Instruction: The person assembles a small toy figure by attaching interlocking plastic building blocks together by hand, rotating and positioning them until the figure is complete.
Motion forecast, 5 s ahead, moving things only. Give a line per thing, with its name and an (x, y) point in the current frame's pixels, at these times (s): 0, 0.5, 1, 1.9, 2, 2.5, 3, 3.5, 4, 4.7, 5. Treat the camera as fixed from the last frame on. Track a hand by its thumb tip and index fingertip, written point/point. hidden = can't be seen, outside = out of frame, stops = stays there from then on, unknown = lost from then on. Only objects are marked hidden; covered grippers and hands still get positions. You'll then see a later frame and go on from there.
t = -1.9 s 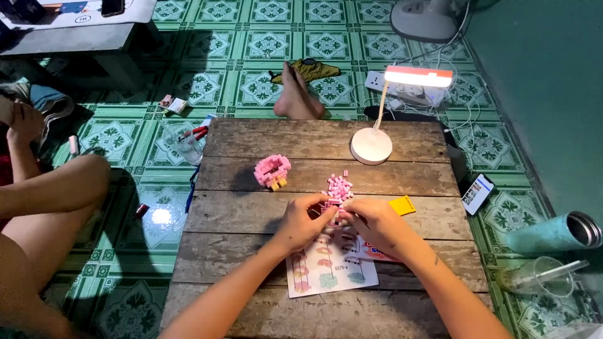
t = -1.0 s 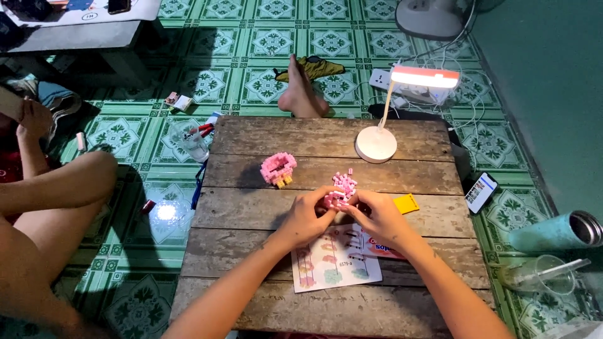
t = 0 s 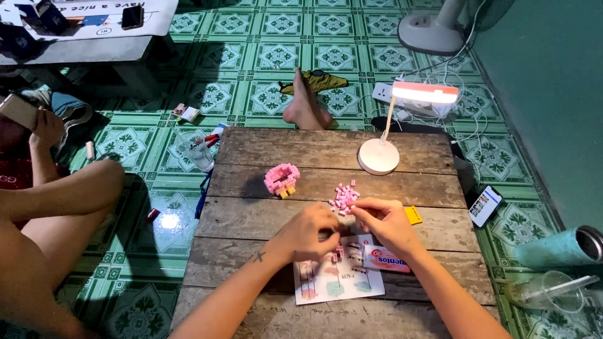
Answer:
partly built pink block assembly: (332, 252) (325, 251) (325, 251) (325, 251) (325, 251) (325, 250) (330, 241) (338, 214) (335, 225) (329, 221) (329, 219)
left hand: (341, 237)/(336, 235) (336, 214)/(337, 210) (331, 205)/(333, 201) (340, 216)/(343, 208) (337, 213)/(339, 207) (329, 204)/(331, 196) (332, 217)/(338, 218) (332, 217)/(333, 209) (332, 216)/(337, 209) (331, 205)/(336, 199) (335, 211)/(338, 198)
right hand: (355, 210)/(348, 207) (346, 216)/(343, 210) (348, 211)/(341, 206) (346, 218)/(341, 217) (348, 217)/(343, 215) (338, 241)/(338, 236) (340, 242)/(337, 232) (347, 218)/(344, 215) (342, 229)/(341, 227) (340, 229)/(339, 224) (341, 231)/(336, 226)

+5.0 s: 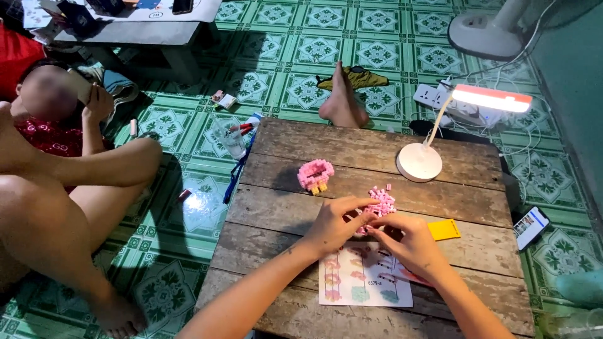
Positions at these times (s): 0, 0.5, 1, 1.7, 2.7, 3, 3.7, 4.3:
partly built pink block assembly: (366, 221) (376, 209) (376, 204) (376, 204) (379, 211) (377, 214) (369, 223) (369, 224)
left hand: (372, 213)/(377, 201) (372, 219)/(374, 203) (367, 213)/(367, 198) (366, 213)/(368, 192) (376, 212)/(381, 202) (374, 210)/(377, 205) (369, 216)/(379, 202) (373, 216)/(375, 207)
right hand: (375, 234)/(370, 229) (381, 223)/(380, 217) (384, 216)/(384, 203) (379, 224)/(379, 214) (383, 214)/(376, 213) (382, 218)/(375, 217) (450, 204)/(448, 196) (423, 201)/(422, 194)

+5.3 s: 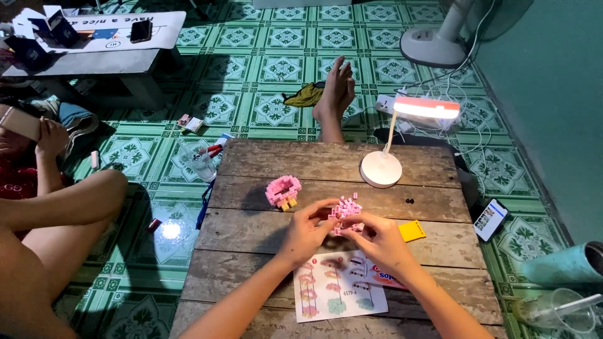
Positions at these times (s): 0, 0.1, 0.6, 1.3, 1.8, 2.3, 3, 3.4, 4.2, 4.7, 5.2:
left hand: (337, 220)/(339, 199) (337, 222)/(338, 203) (338, 227)/(333, 208) (342, 224)/(346, 223) (337, 223)/(342, 218) (333, 221)/(342, 212) (336, 223)/(339, 215) (336, 221)/(335, 212) (338, 222)/(338, 217) (339, 224)/(340, 220) (343, 229)/(346, 223)
right hand: (346, 234)/(342, 222) (345, 237)/(342, 223) (344, 237)/(342, 232) (346, 225)/(343, 217) (348, 224)/(344, 213) (349, 226)/(345, 219) (346, 228)/(345, 222) (348, 228)/(343, 221) (343, 228)/(340, 222) (348, 229)/(344, 221) (357, 219)/(355, 214)

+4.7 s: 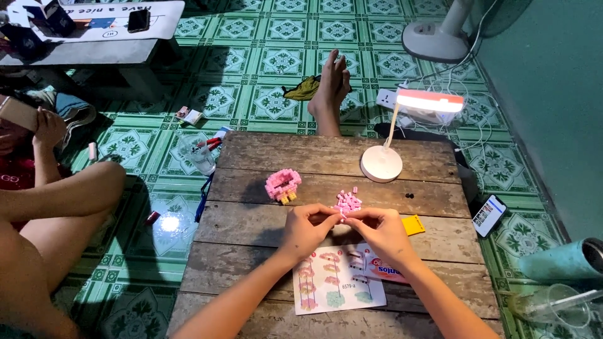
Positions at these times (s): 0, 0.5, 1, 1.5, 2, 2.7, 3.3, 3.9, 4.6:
pink block figure with yellow feet: (283, 185) (283, 185) (283, 185) (283, 185) (283, 185) (330, 218) (314, 206) (270, 191) (270, 191)
partly built pink block assembly: (344, 217) (351, 218) (348, 217) (346, 215) (358, 217) (345, 215) (348, 217) (351, 218) (345, 224)
small curved pink block section: hidden hidden hidden hidden hidden hidden hidden (304, 192) (327, 222)
left hand: (339, 218)/(339, 213) (343, 223)/(346, 217) (339, 221)/(342, 215) (333, 216)/(336, 209) (303, 192)/(297, 165) (339, 226)/(339, 200) (318, 197)/(321, 188) (310, 198)/(313, 196) (336, 222)/(335, 222)
right hand: (347, 223)/(344, 215) (357, 213)/(355, 208) (347, 220)/(343, 215) (344, 223)/(339, 221) (351, 223)/(347, 210) (336, 237)/(338, 205) (336, 231)/(335, 205) (343, 225)/(337, 212) (345, 228)/(339, 221)

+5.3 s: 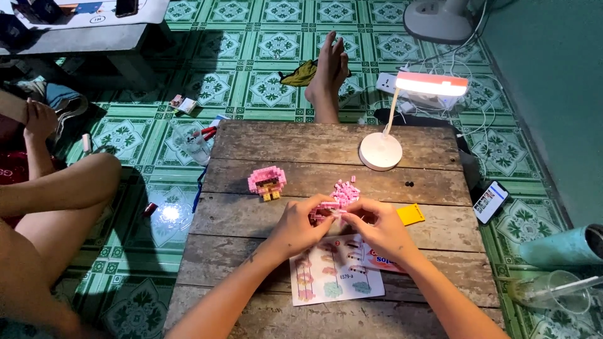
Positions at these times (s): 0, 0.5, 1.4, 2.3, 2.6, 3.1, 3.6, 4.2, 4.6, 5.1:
small curved pink block section: (323, 211) (322, 215) (321, 213) (324, 211) (323, 210) (325, 203) (327, 208) (320, 196) (329, 200) (325, 195)
left hand: (330, 220)/(338, 204) (337, 217)/(341, 208) (335, 208)/(337, 206) (336, 214)/(342, 207) (335, 208)/(339, 203) (329, 214)/(341, 182) (337, 218)/(342, 196) (327, 205)/(331, 184) (334, 214)/(335, 193) (327, 205)/(329, 197)
right hand: (343, 220)/(340, 213) (346, 214)/(345, 205) (345, 211)/(345, 200) (348, 210)/(341, 205) (348, 216)/(342, 212) (349, 210)/(343, 198) (348, 214)/(342, 209) (350, 219)/(344, 212) (346, 213)/(345, 210) (343, 220)/(339, 212)

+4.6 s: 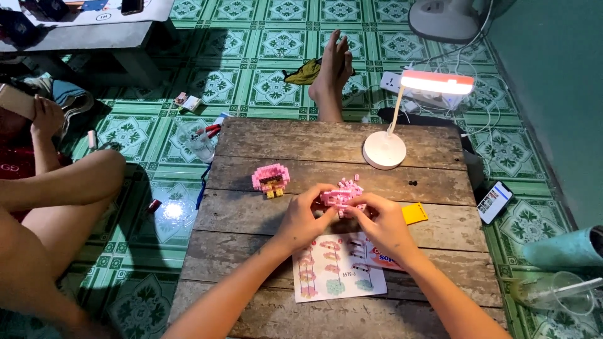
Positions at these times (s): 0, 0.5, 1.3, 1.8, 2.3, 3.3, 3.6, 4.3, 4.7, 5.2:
left hand: (336, 211)/(338, 190) (330, 202)/(332, 195) (337, 208)/(334, 200) (339, 207)/(336, 199) (332, 203)/(330, 185) (330, 200)/(330, 190) (336, 207)/(334, 190) (337, 207)/(336, 202) (331, 200)/(329, 186) (339, 207)/(336, 201)
right hand: (349, 210)/(347, 208) (346, 218)/(341, 210) (346, 220)/(345, 218) (349, 210)/(346, 200) (351, 205)/(347, 194) (353, 207)/(348, 192) (346, 209)/(344, 201) (348, 208)/(343, 201) (348, 208)/(347, 198) (347, 212)/(342, 205)

